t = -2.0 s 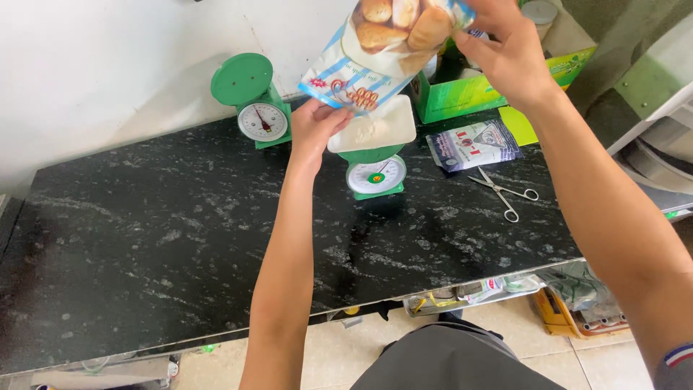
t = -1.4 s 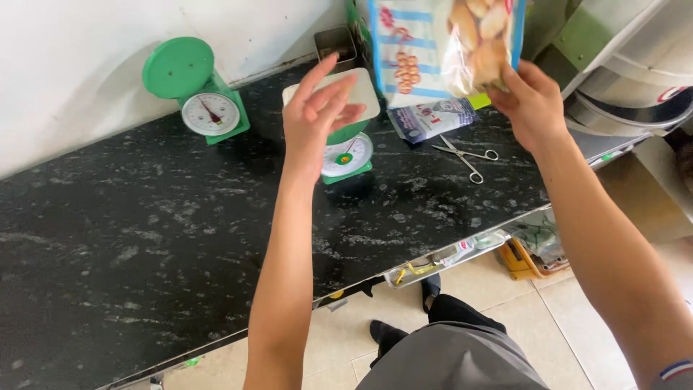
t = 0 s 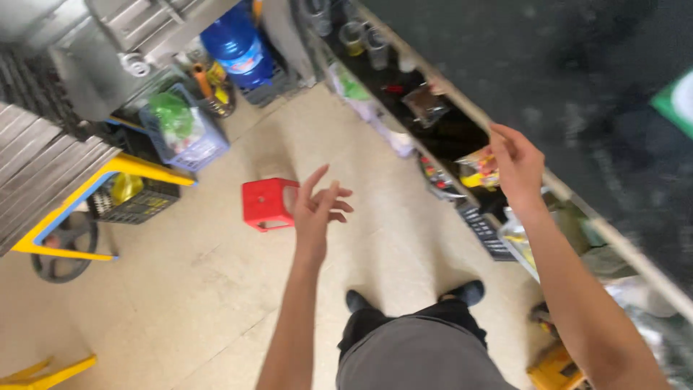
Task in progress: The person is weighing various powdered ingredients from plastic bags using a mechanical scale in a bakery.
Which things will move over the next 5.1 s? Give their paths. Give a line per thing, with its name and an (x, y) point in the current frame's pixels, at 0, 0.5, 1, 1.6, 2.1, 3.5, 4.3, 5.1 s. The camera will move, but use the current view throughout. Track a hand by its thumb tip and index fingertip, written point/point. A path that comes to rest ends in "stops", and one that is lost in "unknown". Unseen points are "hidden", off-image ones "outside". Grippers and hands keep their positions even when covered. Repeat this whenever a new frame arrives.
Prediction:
lavender plastic basket with tub and packets: hidden (386, 125) (386, 125) (386, 125) (390, 130) (377, 168) stops
left hand: (334, 184)/(329, 165) (225, 165)/(217, 145) (283, 141)/(264, 125) (338, 163)/(331, 147) (337, 162)/(336, 148) (328, 150)/(328, 145) (328, 151)/(330, 147) (327, 154)/(332, 150)
right hand: (493, 138)/(488, 128) (338, 151)/(337, 142) (344, 138)/(349, 130) (374, 140)/(382, 128) (372, 149)/(380, 140) (365, 159)/(368, 155) (353, 165)/(366, 173) (365, 163)/(368, 167)

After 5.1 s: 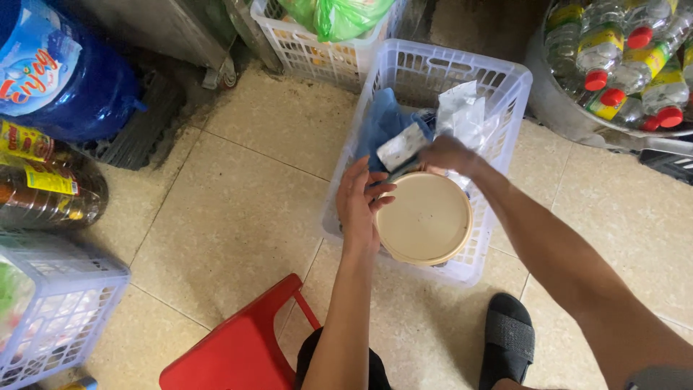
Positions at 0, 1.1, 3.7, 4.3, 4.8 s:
full blue-striped powder bag: (406, 168) (441, 127) hidden hidden hidden
left hand: (364, 172)/(366, 158) (422, 169)/(416, 137) unknown
right hand: (425, 156)/(430, 161) (487, 53)/(458, 50) unknown

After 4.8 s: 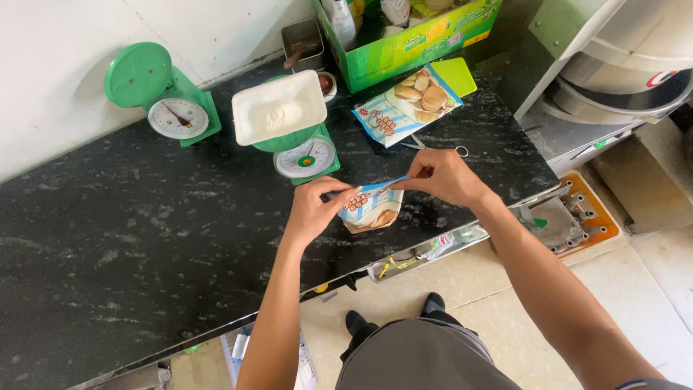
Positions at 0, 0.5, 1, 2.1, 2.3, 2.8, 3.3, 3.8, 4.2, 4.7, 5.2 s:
full blue-striped powder bag: (371, 207) (378, 210) (382, 207) (374, 204) (373, 205) (373, 205) (371, 205) (371, 206) (371, 205) (371, 205) (388, 214)
metal scissors: (429, 147) (428, 152) (437, 170) (436, 176) (430, 174) (428, 171) (426, 170) (424, 172) (421, 175) (415, 184) (410, 183)
left hand: (354, 194)/(351, 190) (385, 198)/(374, 185) (409, 180)/(405, 179) (404, 172)/(399, 166) (404, 172)/(398, 166) (404, 172)/(397, 165) (403, 172)/(396, 166) (402, 171)/(397, 167) (400, 170)/(395, 166) (404, 169)/(398, 165) (397, 213)/(379, 159)
right hand: (400, 188)/(414, 182) (443, 171)/(449, 153) (445, 188)/(445, 182) (465, 201)/(456, 171) (459, 198)/(450, 169) (458, 189)/(445, 162) (460, 179)/(443, 160) (456, 184)/(439, 164) (453, 189)/(436, 169) (435, 205)/(425, 184) (415, 206)/(410, 198)

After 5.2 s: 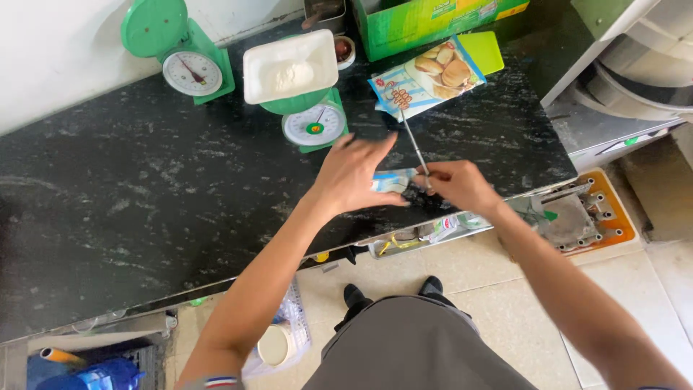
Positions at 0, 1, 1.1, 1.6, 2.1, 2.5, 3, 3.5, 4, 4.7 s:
full blue-striped powder bag: (390, 182) (386, 154) (392, 137) (431, 92) (401, 56) (385, 13) (368, 2) (357, 3) stops
metal scissors: (418, 155) (424, 171) (416, 166) stops
left hand: (399, 182)/(386, 124) (385, 133)/(373, 146) (388, 120)/(381, 137) (384, 60)/(396, 64) (332, 130)/(348, 133) (265, 108)/(272, 100) (247, 92)/(253, 92) (255, 91)/(260, 88) (242, 130)/(255, 127) (292, 195)/(297, 200)
right hand: (420, 179)/(417, 171) (432, 185)/(433, 146) (420, 187)/(426, 138) (436, 121)/(451, 94) (454, 63)/(426, 39) (439, 2)/outside outside outside outside outside

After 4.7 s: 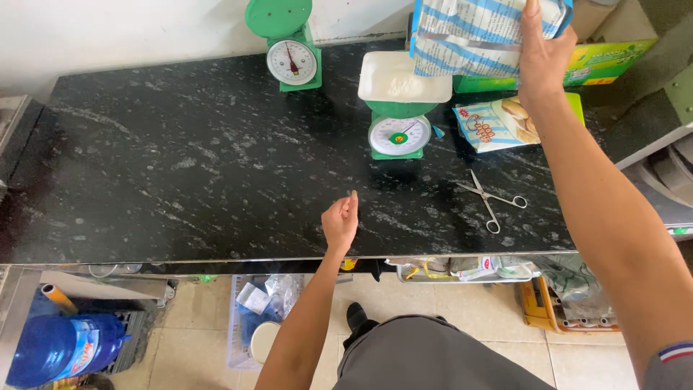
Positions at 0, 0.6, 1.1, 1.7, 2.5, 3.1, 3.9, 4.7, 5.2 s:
full blue-striped powder bag: (484, 37) (478, 41) (477, 42) (473, 47) (481, 48) (490, 51) (487, 59) (471, 85) (478, 69)
left hand: (355, 195)/(354, 202) (357, 195)/(356, 205) (357, 195)/(356, 206) (356, 195)/(353, 214) (354, 194)/(349, 219) (354, 194)/(350, 217) (353, 196)/(358, 209) (346, 197)/(360, 203) (353, 84)/(359, 97)
right hand: (534, 9)/(529, 9) (529, 11)/(520, 19) (526, 10)/(521, 27) (525, 14)/(524, 30) (534, 16)/(530, 39) (550, 21)/(542, 36) (551, 39)/(524, 40) (516, 102)/(480, 88) (536, 81)/(494, 62)

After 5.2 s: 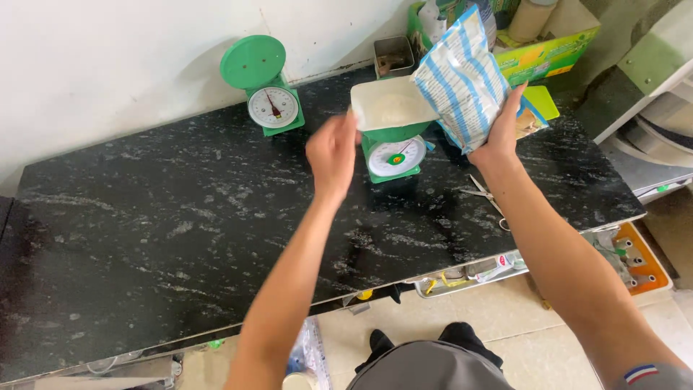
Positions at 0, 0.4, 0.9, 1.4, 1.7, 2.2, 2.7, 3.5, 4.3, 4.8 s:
full blue-striped powder bag: (462, 81) (457, 74) (454, 61) (448, 66) (450, 78) (466, 88) (479, 112) (474, 180) (490, 150) outside
left hand: (355, 118)/(360, 128) (427, 49)/(404, 62) (420, 40)/(405, 52) (409, 47)/(400, 55) (417, 42)/(406, 52) (450, 27)/(436, 38) (484, 41)/(452, 56) (477, 155)/(464, 158) (394, 187)/(389, 195) (388, 205)/(382, 209)
right hand: (521, 83)/(476, 73) (513, 61)/(468, 62) (505, 46)/(467, 54) (503, 44)/(467, 57) (497, 61)/(463, 75) (489, 90)/(462, 102) (488, 112)/(460, 123) (511, 155)/(522, 135) (510, 123)/(506, 120) outside

